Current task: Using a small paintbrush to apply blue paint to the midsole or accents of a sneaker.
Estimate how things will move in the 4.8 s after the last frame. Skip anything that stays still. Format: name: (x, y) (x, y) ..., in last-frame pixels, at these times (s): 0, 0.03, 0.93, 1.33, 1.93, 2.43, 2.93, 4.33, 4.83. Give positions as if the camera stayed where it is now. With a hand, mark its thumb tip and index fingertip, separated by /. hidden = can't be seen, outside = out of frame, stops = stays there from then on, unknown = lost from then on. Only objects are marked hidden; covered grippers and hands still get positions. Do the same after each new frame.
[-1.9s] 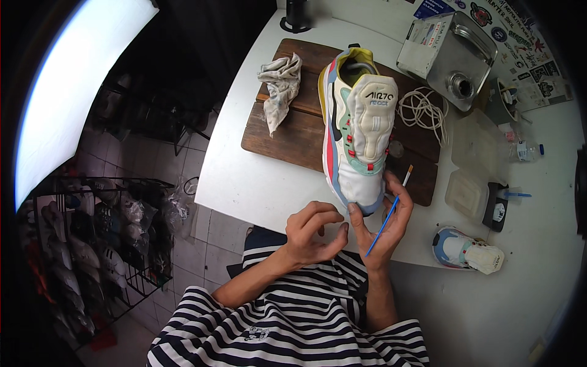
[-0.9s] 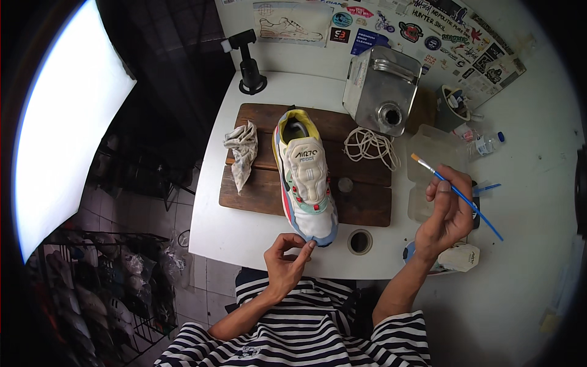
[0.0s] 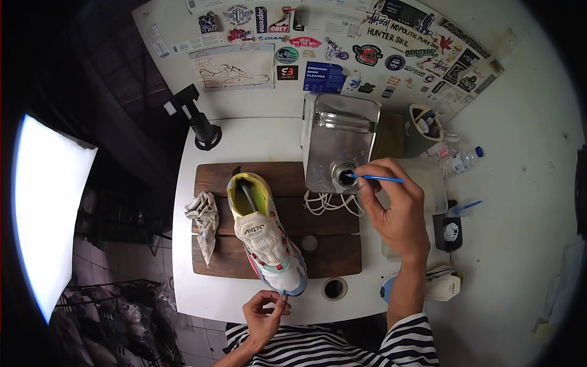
small blue-handled paintbrush: (371, 178) (372, 177) (368, 173) (365, 172) (377, 172) (391, 171) (363, 168) (363, 168) (374, 168)
right hand: (364, 182)/(364, 172) (363, 182)/(363, 172) (360, 180)/(361, 172) (358, 179)/(359, 172) (366, 178)/(365, 170) (377, 177)/(378, 169) (356, 176)/(356, 170) (356, 176)/(356, 171) (364, 175)/(363, 170)

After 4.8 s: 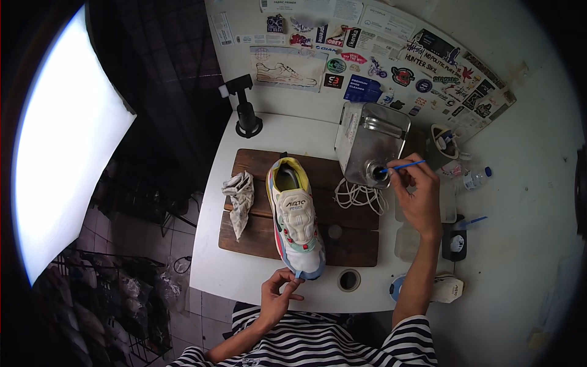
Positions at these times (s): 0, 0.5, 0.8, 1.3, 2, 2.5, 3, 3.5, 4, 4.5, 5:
small blue-handled paintbrush: (400, 167) (414, 166) (419, 169) (420, 185) (428, 191) (464, 200) (403, 225) (352, 278) (327, 296) (325, 297) (329, 299)
left hand: (296, 279)/(298, 280) (296, 279)/(298, 280) (296, 280)/(298, 280) (298, 280)/(299, 278) (297, 280)/(298, 278) (297, 279)/(299, 278) (305, 278)/(307, 276) (310, 280)/(310, 279) (311, 279)/(311, 278) (311, 282)/(309, 280) (307, 280)/(305, 279)
right hand: (391, 172)/(391, 168) (405, 170)/(406, 163) (410, 173)/(409, 167) (411, 186)/(410, 178) (419, 190)/(420, 183) (460, 201)/(465, 187) (408, 226)/(397, 216) (343, 277)/(349, 270) (319, 285)/(319, 281) (316, 285)/(317, 283) (323, 288)/(322, 286)

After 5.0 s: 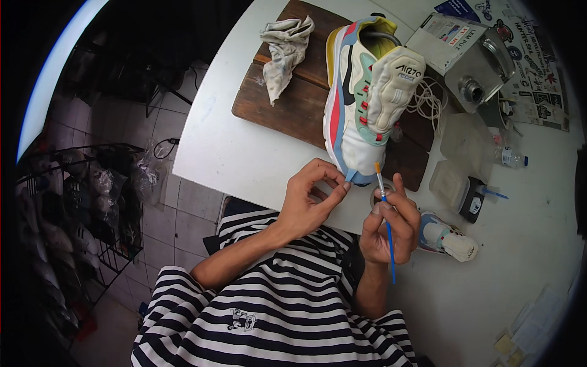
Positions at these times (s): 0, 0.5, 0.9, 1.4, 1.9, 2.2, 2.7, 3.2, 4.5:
small blue-handled paintbrush: (387, 222) (478, 152) (484, 158) (483, 161) (393, 223) (383, 213) (397, 202) (403, 194) (405, 193)
left hand: (345, 186)/(342, 184) (341, 184)/(338, 183) (340, 183)/(336, 182) (340, 183)/(336, 183) (350, 190)/(349, 187) (353, 190)/(352, 187) stops
right hand: (379, 204)/(384, 202) (476, 137)/(481, 125) (479, 142)/(486, 132) (480, 147)/(482, 138) (377, 202)/(381, 193) (369, 186)/(367, 179) (375, 180)/(375, 173) (377, 176)/(376, 167) (379, 176)/(378, 165)

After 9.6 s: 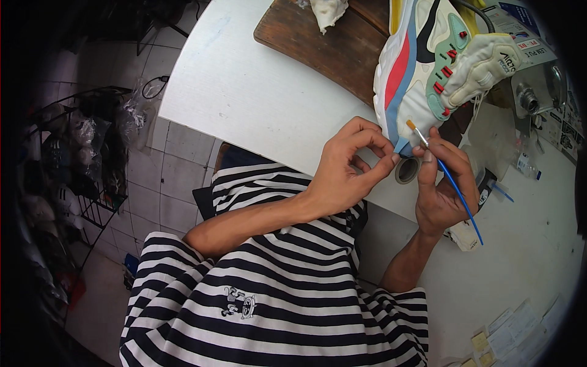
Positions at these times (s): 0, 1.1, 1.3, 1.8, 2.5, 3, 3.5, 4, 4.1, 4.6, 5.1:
small blue-handled paintbrush: (450, 179) (427, 197) (422, 192) (418, 191) (418, 194) (419, 193) (418, 197) stops
right hand: (431, 152)/(433, 143) (416, 162)/(421, 154) (412, 158)/(415, 151) (412, 154)/(414, 151) (411, 157)/(414, 152) (410, 157)/(413, 151) (410, 160)/(413, 154) (406, 160)/(412, 156) (407, 161)/(412, 157) stops

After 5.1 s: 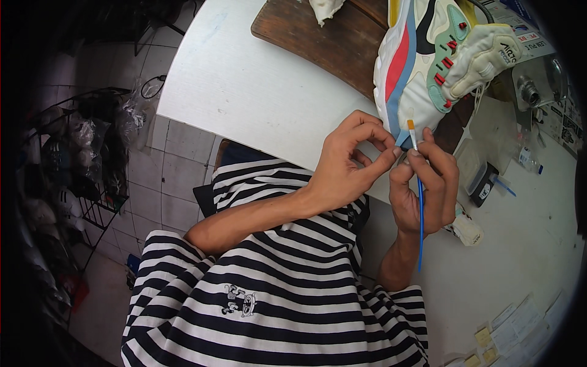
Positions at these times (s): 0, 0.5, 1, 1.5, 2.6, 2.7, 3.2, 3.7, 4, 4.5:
small blue-handled paintbrush: (421, 192) (421, 193) (420, 189) (419, 193) (490, 172) (497, 158) (419, 60) (419, 66) (411, 61) (413, 59)
right hand: (413, 153)/(415, 148) (412, 154)/(414, 150) (411, 151)/(415, 148) (411, 154)/(411, 151) (461, 158)/(468, 147) (461, 143)/(465, 131) (414, 98)/(410, 91) (416, 103)/(425, 107) (413, 97)/(428, 103) (417, 102)/(427, 102)

